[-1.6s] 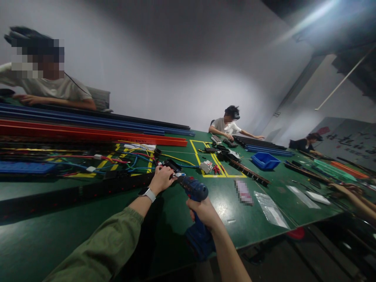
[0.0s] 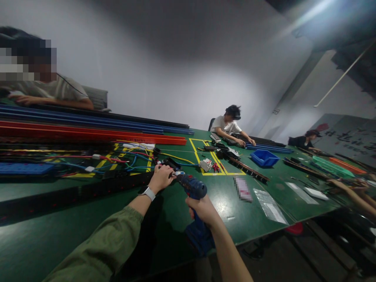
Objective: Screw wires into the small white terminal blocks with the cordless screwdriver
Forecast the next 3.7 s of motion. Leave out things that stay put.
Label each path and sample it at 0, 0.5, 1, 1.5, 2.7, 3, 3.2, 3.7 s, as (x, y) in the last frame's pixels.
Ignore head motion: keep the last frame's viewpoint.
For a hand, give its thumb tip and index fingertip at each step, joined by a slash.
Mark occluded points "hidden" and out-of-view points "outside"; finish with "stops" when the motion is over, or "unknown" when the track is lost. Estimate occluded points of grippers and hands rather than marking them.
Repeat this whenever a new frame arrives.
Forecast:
blue cordless screwdriver: (195, 207) (195, 207) (195, 207) (195, 207) (194, 207) (194, 208) (195, 208) (204, 211)
right hand: (187, 201)/(187, 197) (187, 201)/(187, 198) (187, 201)/(188, 197) (187, 200)/(188, 198) (188, 201)/(188, 197) (187, 201)/(187, 196) (188, 201)/(188, 197) (195, 199)/(195, 201)

